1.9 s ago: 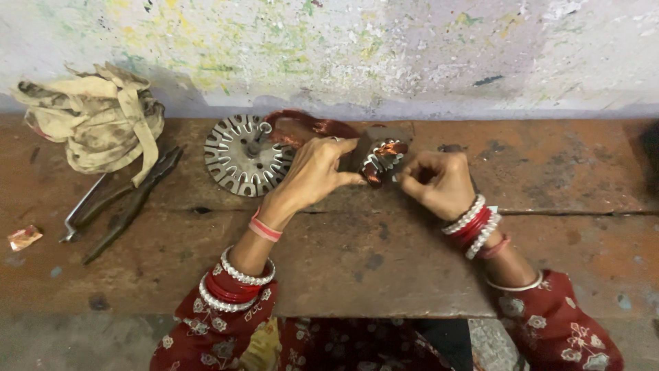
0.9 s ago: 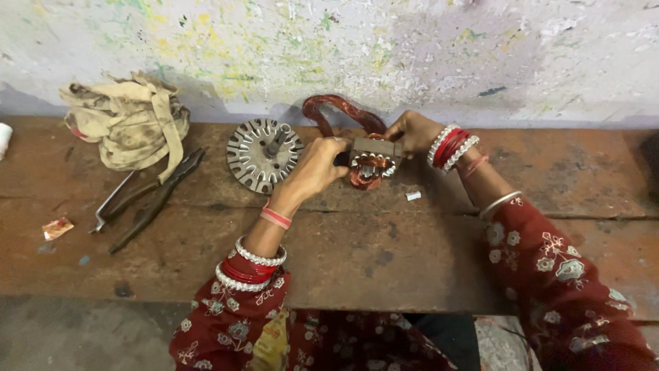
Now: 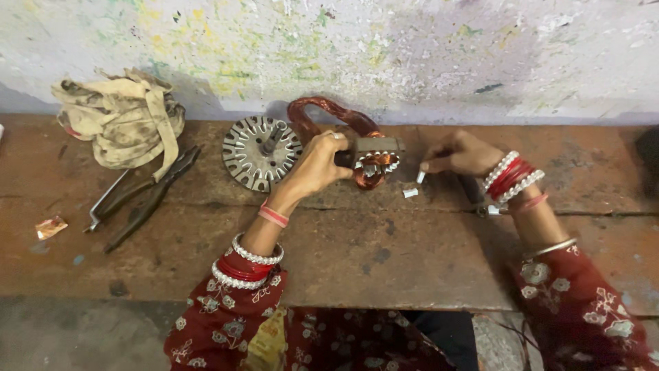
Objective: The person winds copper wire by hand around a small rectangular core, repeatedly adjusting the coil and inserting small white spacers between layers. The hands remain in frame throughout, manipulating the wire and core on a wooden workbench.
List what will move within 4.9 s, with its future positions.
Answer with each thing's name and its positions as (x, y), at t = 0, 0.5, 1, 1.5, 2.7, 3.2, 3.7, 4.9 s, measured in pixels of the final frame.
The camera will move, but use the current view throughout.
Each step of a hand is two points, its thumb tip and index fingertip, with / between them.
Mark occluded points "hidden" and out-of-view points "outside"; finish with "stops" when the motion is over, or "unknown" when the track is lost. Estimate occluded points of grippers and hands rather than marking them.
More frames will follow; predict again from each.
left hand: (353, 177)/(352, 150) (360, 176)/(360, 145) (359, 177)/(359, 148) (357, 180)/(351, 156) (360, 176)/(361, 135) (360, 174)/(355, 151) (361, 176)/(361, 151) (357, 180)/(357, 140)
right hand: (425, 167)/(422, 164) (421, 185)/(418, 177) (414, 194)/(413, 186) (431, 169)/(432, 164) (399, 185)/(392, 161) (395, 179)/(397, 164) (397, 182)/(389, 164) (431, 189)/(423, 184)

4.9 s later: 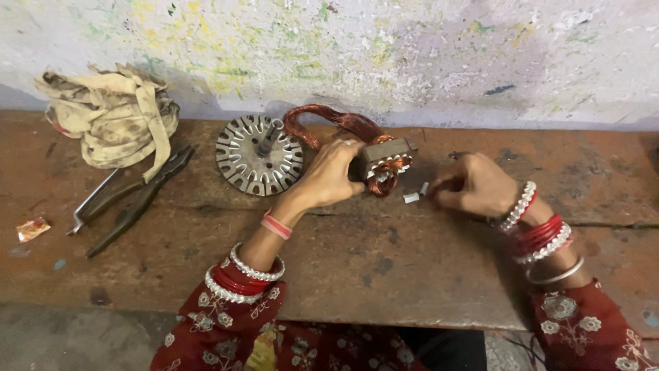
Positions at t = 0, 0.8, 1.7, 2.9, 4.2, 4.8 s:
small white spacer: (411, 198) (411, 198) (411, 198) (411, 198) (407, 201) (410, 180)
left hand: (359, 186)/(360, 144) (360, 166)/(367, 136) (390, 200)/(411, 169) (359, 220)/(337, 231) (382, 201)/(368, 134) (371, 189)/(365, 166)
right hand: (439, 197)/(430, 191) (401, 223)/(429, 186) (405, 200)/(410, 193) (457, 191)/(466, 196) (414, 205)/(417, 195) (418, 183)/(416, 174)

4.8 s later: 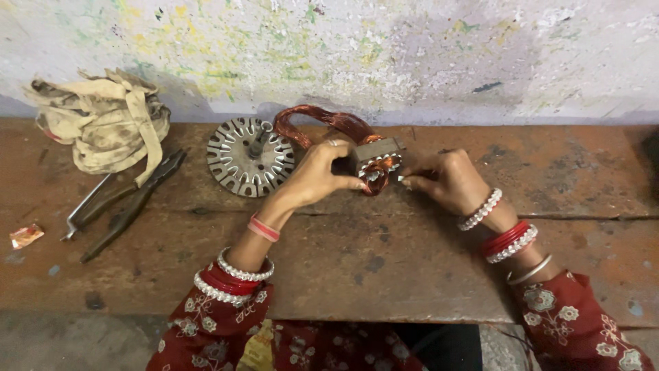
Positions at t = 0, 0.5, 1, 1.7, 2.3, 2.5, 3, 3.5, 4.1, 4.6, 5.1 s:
rectangular metal stator core: (378, 158) (380, 149) (388, 147) (388, 147) (387, 150) (386, 149) (380, 144) (378, 146) (376, 155) stops
small white spacer: (401, 178) (398, 170) (390, 164) (389, 166) (411, 207) stops
left hand: (363, 189)/(356, 166) (360, 169)/(353, 152) (368, 165)/(359, 145) (369, 165)/(365, 146) (369, 166)/(360, 149) (370, 165)/(364, 150) (361, 158)/(352, 141) (362, 158)/(352, 148) (360, 191)/(357, 143) (350, 183)/(348, 145) (358, 183)/(349, 148)
right hand: (409, 182)/(407, 173) (409, 174)/(409, 164) (400, 169)/(402, 161) (401, 171)/(400, 161) (413, 169)/(423, 160) (405, 176)/(417, 122) (398, 184)/(393, 164) (384, 191)/(379, 172) (385, 191)/(386, 177) (416, 176)/(414, 168) (407, 176)/(419, 119)

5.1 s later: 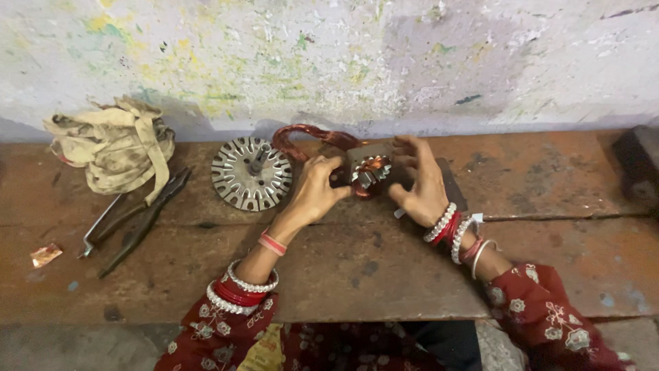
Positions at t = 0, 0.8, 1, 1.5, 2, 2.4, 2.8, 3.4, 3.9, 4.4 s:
looped copper wire bundle: (314, 138) (308, 143) (306, 144) (303, 143) (301, 141) (299, 138) (310, 141) stops
left hand: (351, 192)/(342, 161) (344, 160)/(350, 157) (350, 168)/(357, 167) (359, 165)/(366, 158) (335, 152)/(342, 148) (343, 150)/(349, 142) (364, 198)/(357, 144) (360, 193)/(349, 163) (359, 191)/(348, 168) (358, 195)/(348, 156)
right hand: (394, 184)/(403, 133) (383, 175)/(389, 148) (384, 173)/(391, 142) (382, 170)/(392, 140) (382, 170)/(393, 142) (383, 167)/(391, 141) (384, 168)/(390, 143) (404, 176)/(416, 154) (380, 202)/(375, 189) (404, 180)/(398, 176)

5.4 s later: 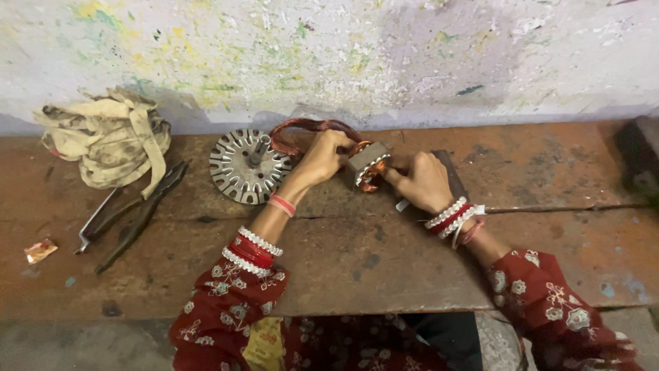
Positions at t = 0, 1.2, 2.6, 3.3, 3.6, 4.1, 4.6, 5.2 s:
right hand: (386, 172)/(387, 162) (377, 182)/(383, 168) (376, 184)/(390, 171) (379, 177)/(387, 168) (379, 177)/(392, 178) (374, 179)/(387, 165) (382, 174)/(389, 178) (393, 169)/(390, 166)

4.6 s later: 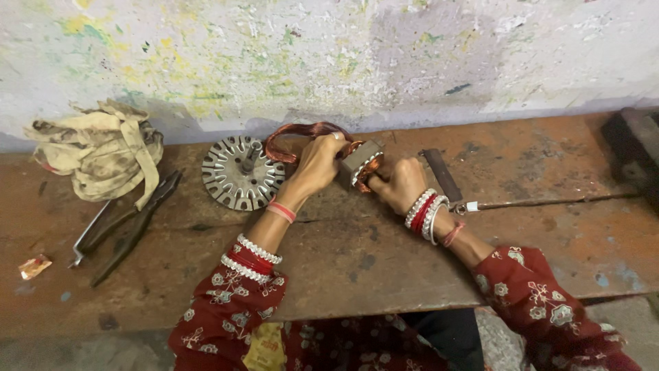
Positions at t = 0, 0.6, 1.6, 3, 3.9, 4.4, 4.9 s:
left hand: (332, 157)/(348, 147) (335, 159)/(351, 152) (338, 160)/(347, 139) (339, 165)/(349, 149) (348, 161)/(359, 153) (333, 160)/(350, 147) (335, 161)/(350, 151)
right hand: (376, 177)/(383, 180) (387, 171)/(384, 168) (372, 179)/(382, 169) (385, 166)/(393, 145) (389, 159)/(365, 133) (376, 179)/(383, 165) (376, 184)/(380, 181)

